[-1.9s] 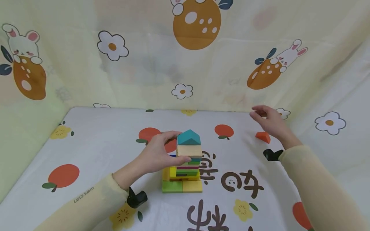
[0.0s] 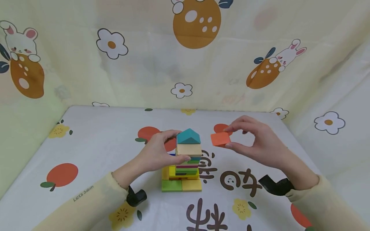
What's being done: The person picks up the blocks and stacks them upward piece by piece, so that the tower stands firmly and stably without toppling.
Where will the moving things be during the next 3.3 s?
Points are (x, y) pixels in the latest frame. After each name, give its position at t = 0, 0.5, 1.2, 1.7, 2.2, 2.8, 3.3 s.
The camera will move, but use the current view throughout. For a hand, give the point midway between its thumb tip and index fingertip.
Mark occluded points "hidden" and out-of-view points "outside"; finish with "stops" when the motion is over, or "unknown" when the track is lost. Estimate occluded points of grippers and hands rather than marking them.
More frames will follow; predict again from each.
orange triangular block: (220, 139) (188, 149) stops
right hand: (229, 141) (199, 149) (196, 145) stops

